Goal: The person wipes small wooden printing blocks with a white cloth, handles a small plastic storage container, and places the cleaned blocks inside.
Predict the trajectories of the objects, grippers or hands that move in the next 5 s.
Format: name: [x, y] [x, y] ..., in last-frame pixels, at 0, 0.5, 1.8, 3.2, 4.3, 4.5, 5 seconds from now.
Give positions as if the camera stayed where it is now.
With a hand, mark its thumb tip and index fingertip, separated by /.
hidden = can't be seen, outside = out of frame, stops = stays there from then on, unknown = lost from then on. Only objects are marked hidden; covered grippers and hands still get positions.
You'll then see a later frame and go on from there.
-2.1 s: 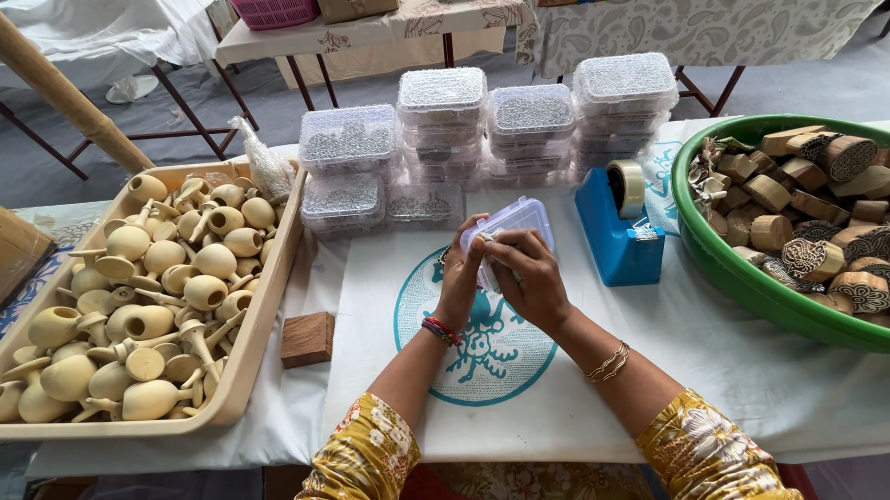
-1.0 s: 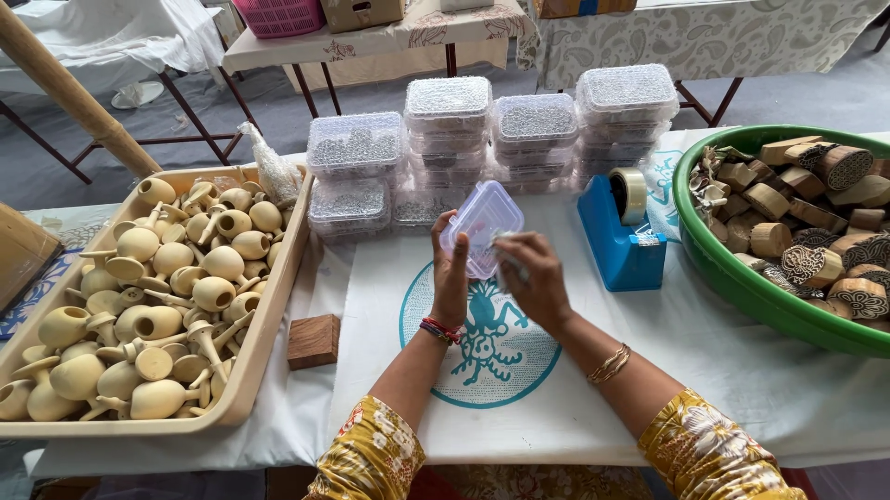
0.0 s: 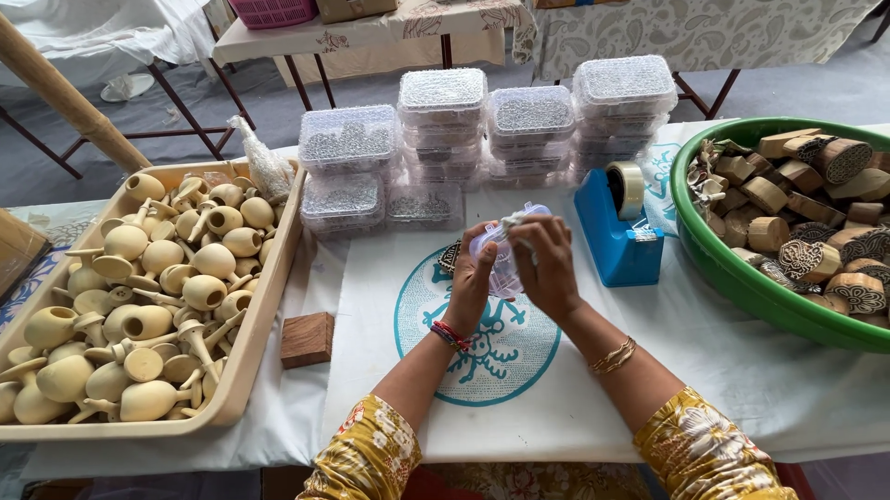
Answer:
small translucent plastic container: [506, 250] [517, 238] [513, 249] [501, 219] [504, 250] [500, 247] [489, 239]
small white cloth: [513, 222] [491, 241] [541, 214] hidden [528, 223] [511, 231] [518, 214]
left hand: [485, 245]/[496, 225] [477, 245]/[491, 225] [499, 255]/[497, 229] [473, 240]/[456, 206] [512, 269]/[501, 235] [510, 266]/[498, 232] [497, 257]/[483, 225]
right hand: [514, 241]/[513, 238] [498, 257]/[496, 251] [533, 225]/[535, 222] [511, 251]/[522, 200] [542, 227]/[531, 230] [525, 243]/[515, 243] [521, 245]/[515, 227]

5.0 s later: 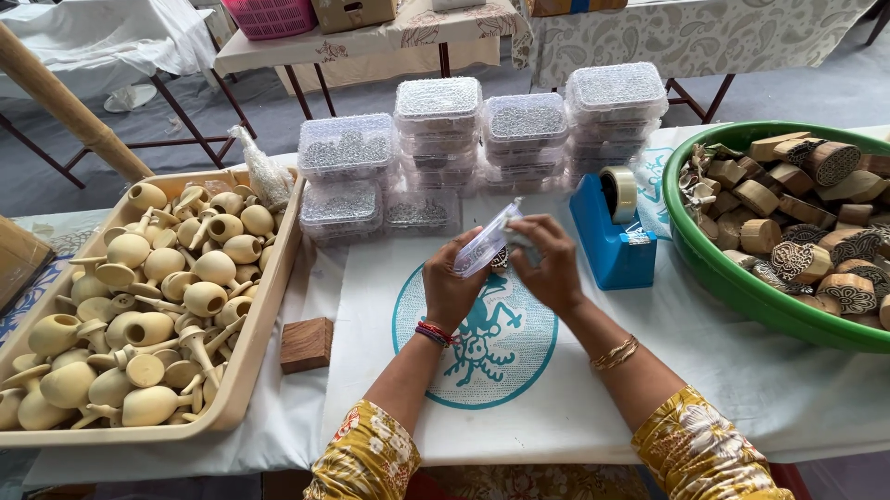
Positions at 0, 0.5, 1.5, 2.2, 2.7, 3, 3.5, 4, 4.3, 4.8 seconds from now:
small white cloth: [513, 217] [521, 234] [507, 228] [511, 225] [506, 223] [499, 228] [492, 237] [494, 232] [513, 224] [503, 232]
right hand: [517, 247]/[511, 229] [514, 241]/[514, 227] [512, 247]/[505, 242] [520, 234]/[511, 226] [507, 243]/[499, 226] [502, 247]/[494, 229] [497, 252]/[492, 236] [495, 256]/[491, 236] [509, 242]/[507, 227] [501, 253]/[499, 236]

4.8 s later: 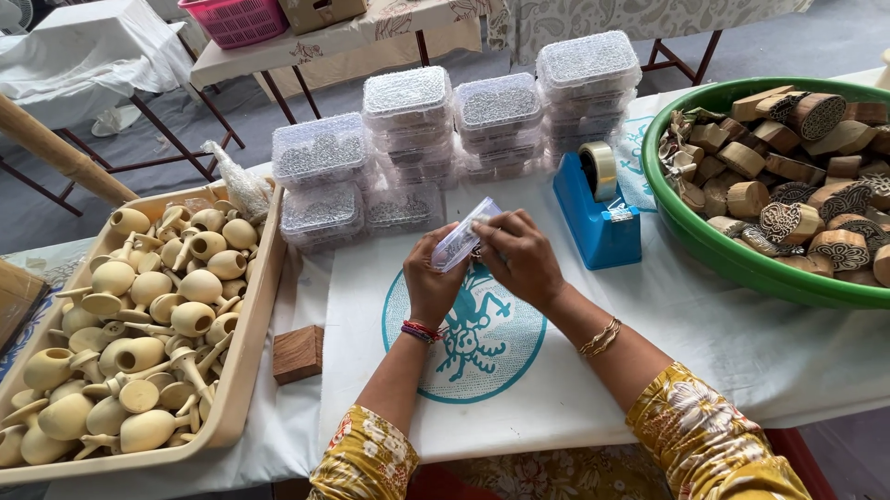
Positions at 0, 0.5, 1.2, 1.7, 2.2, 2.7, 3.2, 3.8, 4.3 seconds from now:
small translucent plastic container: [464, 235] [463, 230] [467, 231] [476, 229] [489, 225] [482, 233] [482, 228] [472, 235] [466, 248]
small white cloth: [480, 224] [463, 237] [508, 201] [463, 223] [457, 228] [513, 203] [531, 203] [454, 248] [475, 224]
left hand: [472, 253]/[455, 224] [473, 250]/[453, 220] [472, 251]/[455, 223] [455, 246]/[462, 224] [455, 247]/[466, 227] [458, 248]/[466, 228] [479, 257]/[468, 228] [484, 260]/[473, 235] [486, 260]/[469, 234]
right hand: [479, 244]/[476, 227] [467, 259]/[461, 239] [503, 221]/[500, 204] [478, 241]/[471, 219] [472, 247]/[464, 226] [511, 207]/[512, 190] [514, 214]/[513, 185] [469, 269]/[453, 253] [483, 244]/[472, 235]

